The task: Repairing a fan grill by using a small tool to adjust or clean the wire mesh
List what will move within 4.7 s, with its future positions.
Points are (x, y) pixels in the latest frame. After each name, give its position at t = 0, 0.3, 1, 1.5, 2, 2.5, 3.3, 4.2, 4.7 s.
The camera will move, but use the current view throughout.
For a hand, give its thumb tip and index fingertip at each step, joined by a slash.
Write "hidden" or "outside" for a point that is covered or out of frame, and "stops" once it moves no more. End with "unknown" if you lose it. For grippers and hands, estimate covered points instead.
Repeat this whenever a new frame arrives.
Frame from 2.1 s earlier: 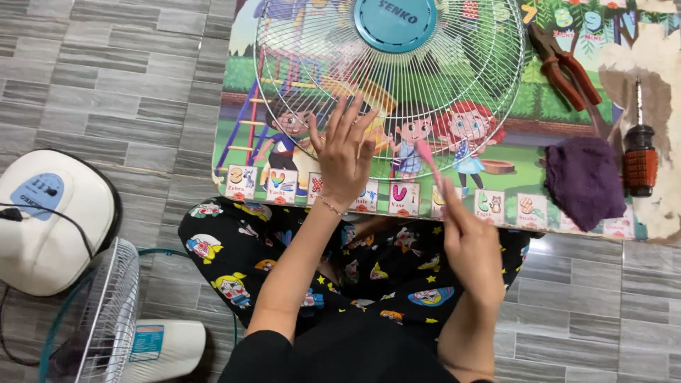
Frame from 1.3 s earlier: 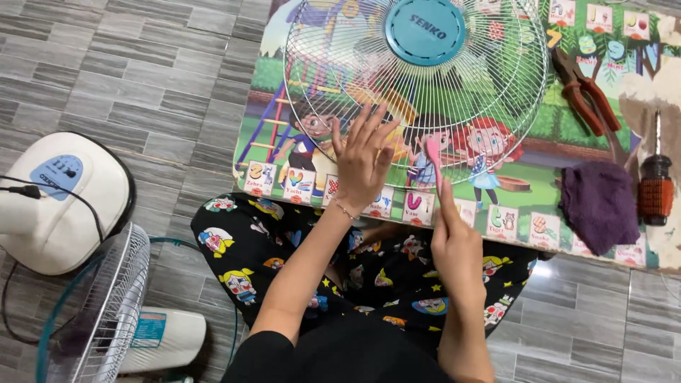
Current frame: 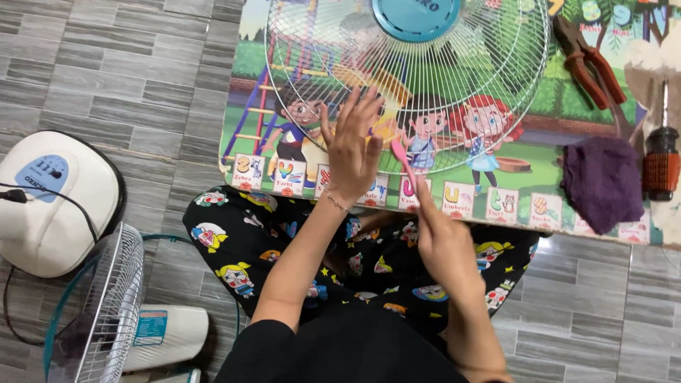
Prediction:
pink toothbrush: (405, 165) (405, 137) (393, 162) (383, 173) (387, 162) (396, 134) (383, 132) (376, 120) (373, 122)
white wire fan grill with teal hub: (415, 11) (419, 6) (411, 24) (414, 15) (414, 9) (413, 18) stops
left hand: (381, 139)/(384, 99) (377, 139)/(376, 96) (368, 138)/(367, 97) (368, 139)/(366, 96) (366, 140)/(368, 96) (364, 143)/(369, 103) (272, 141)/(279, 98) (262, 143)/(274, 108) (262, 145)/(271, 106)
right hand: (422, 215)/(418, 180) (416, 190)/(417, 150) (405, 210)/(404, 173) (398, 220)/(394, 182) (402, 212)/(396, 175) (404, 188)/(406, 146) (399, 185)/(395, 145) (395, 170)/(391, 135) (391, 172)/(388, 134)

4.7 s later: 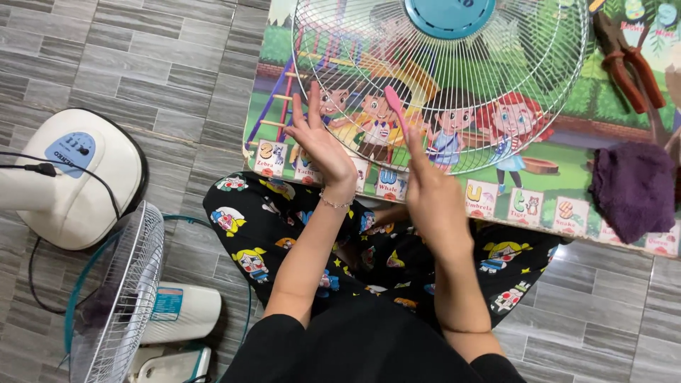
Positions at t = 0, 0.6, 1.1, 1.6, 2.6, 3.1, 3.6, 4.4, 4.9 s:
pink toothbrush: (399, 112) (374, 146) (368, 143) (363, 135) (372, 112) (380, 96) (384, 96) (397, 107) (414, 141)
white wire fan grill with teal hub: (448, 10) (450, 0) outside outside outside outside outside outside (455, 8)
left hand: (284, 131)/(294, 92) (287, 126)/(299, 90) (291, 122)/(302, 87) (298, 118)/(322, 83) (302, 116)/(327, 81) (303, 117)/(328, 82) (305, 113)/(329, 81) (305, 111)/(340, 97) (383, 177)/(365, 162)
right hand: (414, 163)/(413, 125) (397, 194)/(387, 150) (393, 196)/(380, 155) (389, 184)/(377, 141) (407, 170)/(388, 117) (415, 156)/(396, 101) (417, 156)/(400, 101) (427, 158)/(412, 117) (450, 191)/(432, 153)

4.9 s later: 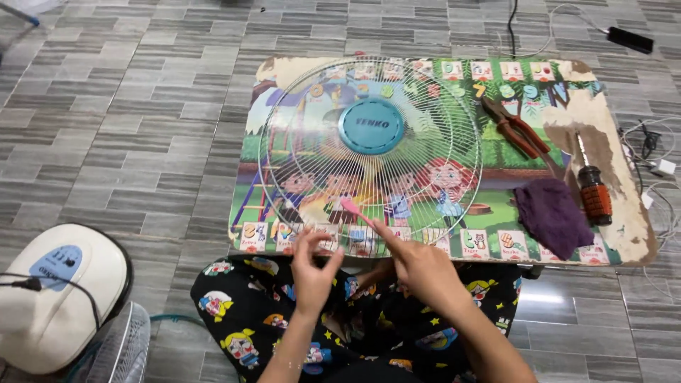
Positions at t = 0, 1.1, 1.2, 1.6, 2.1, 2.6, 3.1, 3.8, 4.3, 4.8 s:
pink toothbrush: (361, 215) (370, 219) (363, 233) (362, 224) (361, 224) (360, 228) (355, 226) (348, 235) (341, 228) (338, 219)
white wire fan grill with teal hub: (371, 129) (384, 128) (379, 121) (380, 128) (379, 128) (379, 131) (378, 124) (373, 123) (363, 121) (360, 118)
left hand: (345, 248)/(329, 238) (366, 250)/(321, 214) (362, 244)/(318, 211) (376, 254)/(331, 205) (375, 257)/(330, 208) (375, 259)/(328, 211) (373, 251)/(327, 203) (369, 248)/(322, 202) (364, 241)/(318, 199) (360, 238)/(317, 195)
right hand: (396, 250)/(376, 222) (390, 259)/(386, 219) (388, 276)/(381, 239) (386, 275)/(379, 232) (385, 269)/(377, 225) (379, 270)/(372, 232) (379, 270)/(369, 228) (373, 275)/(367, 236) (364, 267)/(347, 232) (363, 260)/(349, 226)

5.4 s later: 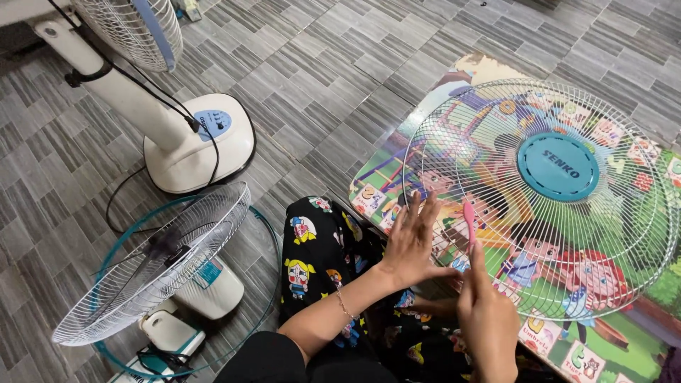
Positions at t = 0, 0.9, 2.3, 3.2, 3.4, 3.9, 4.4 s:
pink toothbrush: (470, 228) (475, 232) hidden hidden (463, 211) (457, 229) (465, 282)
white wire fan grill with teal hub: (557, 167) (581, 181) hidden (572, 172) (589, 180) (546, 203) (606, 258)
left hand: (461, 271)/(438, 204) (436, 262)/(433, 213) unknown

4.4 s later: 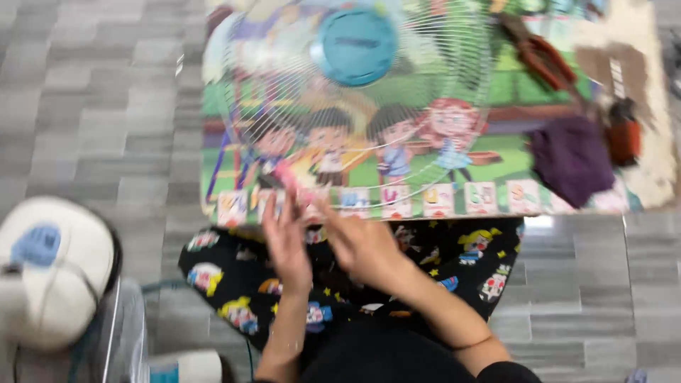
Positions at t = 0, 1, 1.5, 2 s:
pink toothbrush: (296, 186) (362, 258) (344, 246) hidden
white and blue fan with wrapped cord: hidden outside outside (648, 287)
left hand: (297, 228)/(273, 196) (374, 243)/(376, 246) (361, 233)/(362, 234) (372, 242)/(373, 244)
right hand: (328, 233)/(319, 211) (635, 342)/outside (632, 338)/(661, 357) (617, 171)/(658, 180)

